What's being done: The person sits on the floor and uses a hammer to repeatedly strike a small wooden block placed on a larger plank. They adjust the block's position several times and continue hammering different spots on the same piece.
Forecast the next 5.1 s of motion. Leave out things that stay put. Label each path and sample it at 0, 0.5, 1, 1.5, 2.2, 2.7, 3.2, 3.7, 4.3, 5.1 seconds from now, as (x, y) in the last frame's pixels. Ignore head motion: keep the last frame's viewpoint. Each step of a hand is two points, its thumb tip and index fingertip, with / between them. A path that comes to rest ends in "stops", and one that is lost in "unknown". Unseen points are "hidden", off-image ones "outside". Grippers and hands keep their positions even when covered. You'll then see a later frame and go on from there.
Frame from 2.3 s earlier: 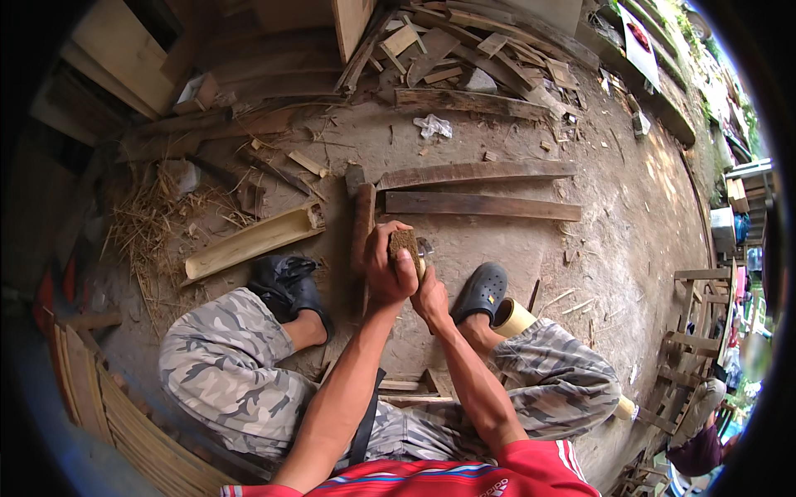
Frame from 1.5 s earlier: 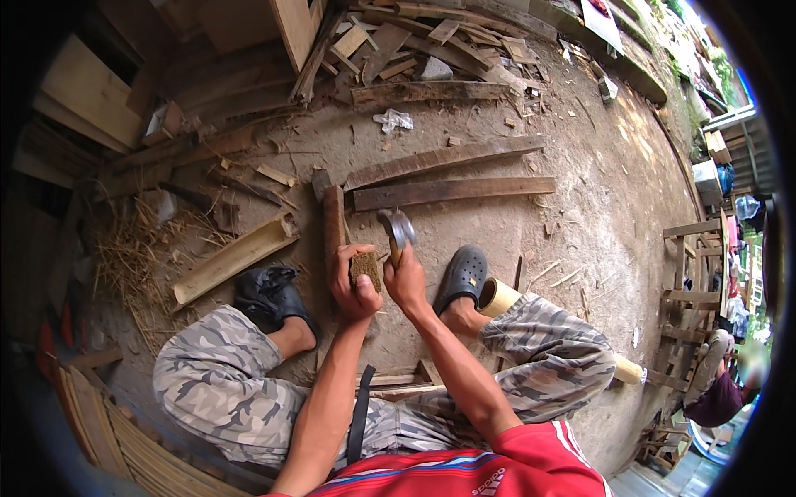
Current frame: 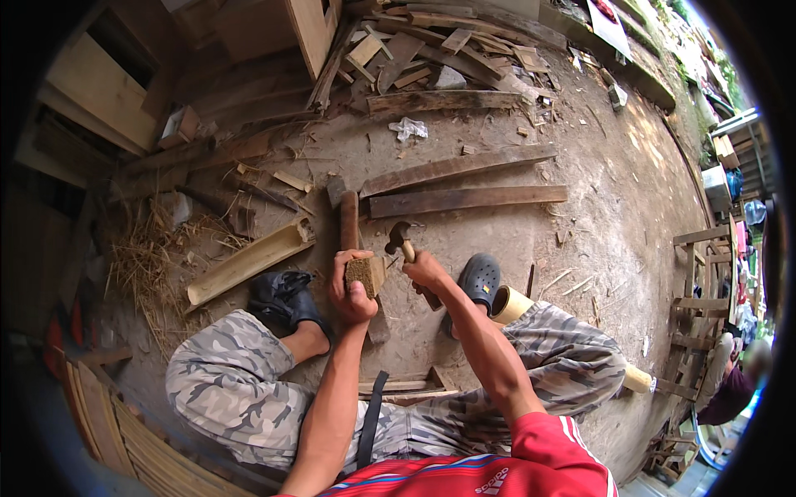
claw hammer with wooden handle: (412, 257) (417, 261) (418, 282) (421, 278) (410, 260) (422, 244) (420, 250) (422, 268) (418, 254) (421, 268)
light wooden block with a nail: (366, 275) (367, 276) (369, 251) (370, 243) (364, 228) (361, 228) (367, 235) (366, 276) (368, 280) (369, 253)
left hand: (360, 280)/(362, 256) (359, 279)/(363, 255) (364, 250)/(366, 232) (357, 229)/(361, 214) (355, 209)/(354, 195) (352, 210)/(353, 198) (367, 231)/(366, 215) (362, 280)/(360, 257) (365, 284)/(365, 259) (359, 251)/(357, 232)
right hand: (409, 267)/(410, 267) (415, 268)/(415, 273) (411, 291)/(419, 282) (413, 286)/(418, 273) (406, 275)/(413, 262) (417, 263)/(423, 251) (414, 269)/(422, 259) (417, 280)/(425, 274) (415, 267)/(416, 267) (410, 285)/(418, 270)

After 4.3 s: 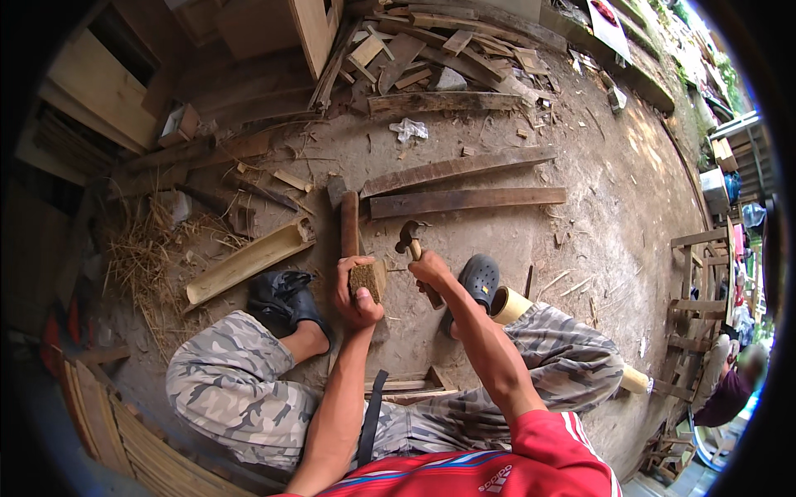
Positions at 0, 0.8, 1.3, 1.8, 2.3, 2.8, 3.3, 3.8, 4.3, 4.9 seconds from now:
claw hammer with wooden handle: (417, 255) (420, 269) (421, 275) (417, 287) (408, 266) (414, 253) (423, 265) (417, 277) (415, 288) (436, 291)
light wooden block with a nail: (368, 281) (369, 254) (363, 240) (353, 232) (346, 247) (349, 265) (366, 276) (360, 255) (361, 237) (328, 249)
left hand: (366, 285)/(365, 260) (360, 252)/(357, 233) (342, 214)/(343, 202) (303, 197)/(306, 187) (299, 234)/(304, 219) (328, 271)/(327, 249) (367, 281)/(360, 258) (345, 252)/(343, 236) (337, 204)/(335, 193) (242, 230)/(260, 245)
right hand: (414, 268)/(415, 268) (409, 285)/(416, 271) (412, 287)/(418, 273) (410, 295)/(417, 286) (407, 281)/(410, 268) (408, 272)/(416, 257) (415, 282)/(423, 270) (407, 287)/(411, 276) (411, 294)/(415, 284) (427, 293)/(432, 293)

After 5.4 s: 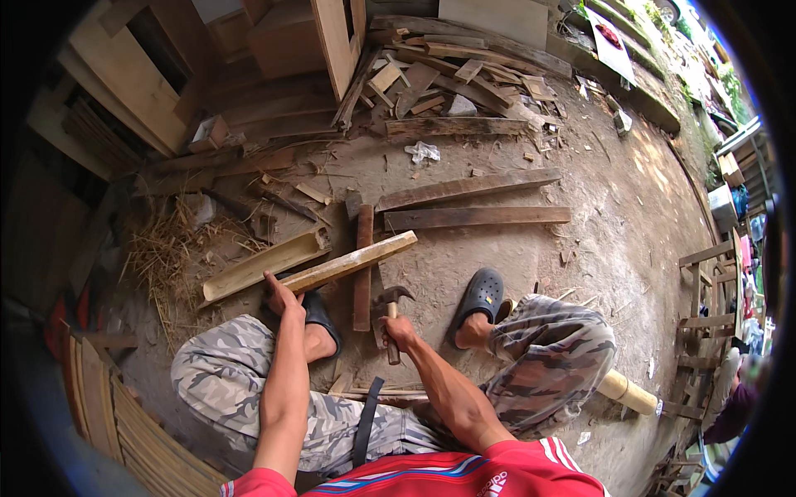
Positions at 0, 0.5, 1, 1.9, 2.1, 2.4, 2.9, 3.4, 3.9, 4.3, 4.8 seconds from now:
claw hammer with wooden handle: (392, 316) (408, 314) (440, 296) (442, 303) (434, 295) (432, 280) (437, 273) (430, 270) (431, 275) (428, 285) (437, 268)
light wooden block with a nail: (347, 263) (346, 278) (362, 240) (381, 259) (379, 253) (375, 248) (362, 254) (359, 258) (360, 261) (389, 288) (382, 277)
left hand: (264, 271)/(279, 283) (272, 281)/(281, 289) (333, 202)/(291, 206) (393, 248)/(372, 229) (391, 241)/(368, 224) (380, 228)/(358, 212) (353, 230)/(332, 216) (343, 242)/(323, 227) (348, 255)/(328, 239) (401, 293)/(386, 266) (381, 282)/(362, 259)
right hand: (380, 317)/(383, 323) (396, 311)/(398, 320) (430, 303)/(435, 305) (433, 308)/(441, 309) (429, 305)/(436, 302) (426, 292)/(433, 282) (428, 288)/(435, 278) (424, 284)/(431, 275) (426, 290)/(434, 283) (429, 295)/(432, 290) (429, 284)/(435, 277)

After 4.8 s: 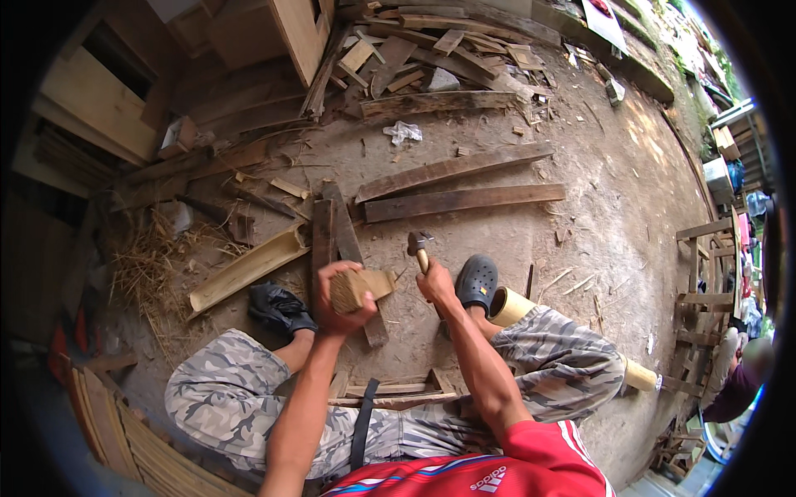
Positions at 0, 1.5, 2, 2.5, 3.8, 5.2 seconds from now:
claw hammer with wooden handle: (423, 258) (429, 266) (429, 259) (431, 280) (413, 294) (413, 273)
light wooden block with a nail: (362, 287) (324, 280) (334, 282) (345, 291) (324, 272) (336, 263)
left hand: (362, 292)/(338, 270) (298, 287)/(283, 253) (324, 288)/(313, 258) (347, 294)/(326, 272) (282, 245)/(267, 249) (310, 232)/(287, 231)
right hand: (415, 276)/(421, 268) (424, 281)/(428, 283) (425, 278)/(430, 279) (425, 292)/(429, 295) (403, 290)/(404, 292) (413, 285)/(416, 271)

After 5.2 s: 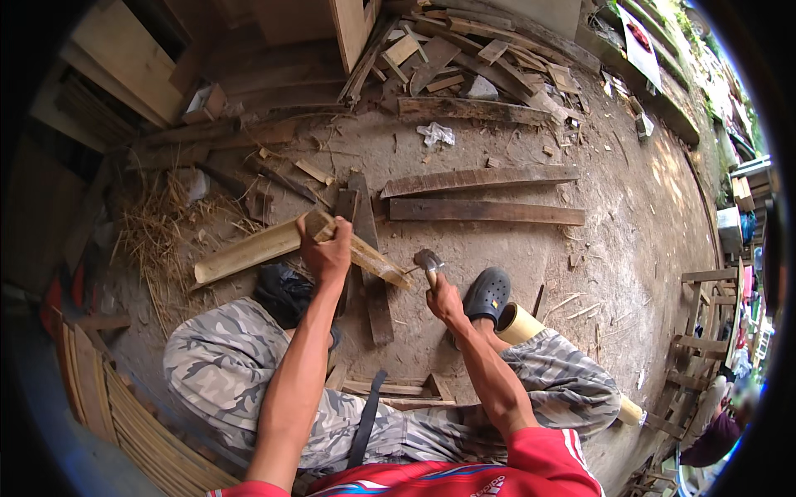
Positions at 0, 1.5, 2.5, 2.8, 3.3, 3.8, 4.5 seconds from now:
claw hammer with wooden handle: (432, 276) (433, 276) (436, 279) (436, 285) (440, 294) (455, 290) (480, 290)
light wooden block with a nail: (362, 253) (347, 252) (371, 290) (396, 305) (395, 312) (343, 282) (351, 287)
left hand: (340, 218)/(316, 213) (299, 219)/(289, 221) (372, 293)/(344, 271) (417, 314)/(392, 285) (411, 325)/(389, 297) (270, 273)/(270, 265) (339, 290)/(321, 268)
right hand: (430, 288)/(435, 274) (429, 286)/(434, 279) (432, 292)/(438, 281) (432, 300)/(440, 292) (434, 307)/(439, 302) (444, 288)/(446, 290) (466, 293)/(468, 298)

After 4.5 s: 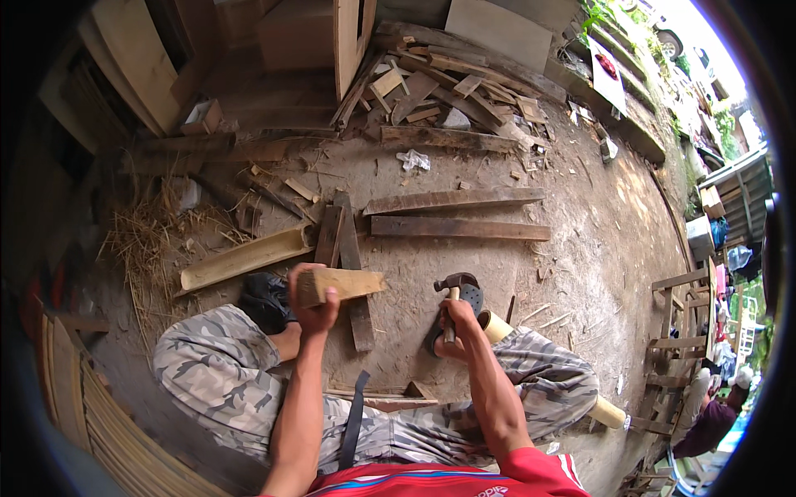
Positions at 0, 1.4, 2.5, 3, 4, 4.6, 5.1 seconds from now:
claw hammer with wooden handle: (454, 299) (418, 300) (411, 298) (430, 293) (409, 321) (420, 315) (439, 288)
light wooden block with a nail: (340, 285) (324, 296) (324, 291) (346, 308) (349, 315) (367, 311) (355, 318)
left hand: (329, 287)/(312, 268) (281, 311)/(270, 306) (281, 301)/(269, 297) (309, 332)/(302, 334) (322, 366)/(302, 348) (363, 335)/(345, 303) (353, 336)/(344, 301)
right hand: (441, 302)/(443, 306) (408, 295)/(408, 297) (399, 302)/(401, 306) (418, 296)/(421, 301) (398, 317)/(398, 318) (409, 322)/(413, 326) (426, 296)/(432, 301)

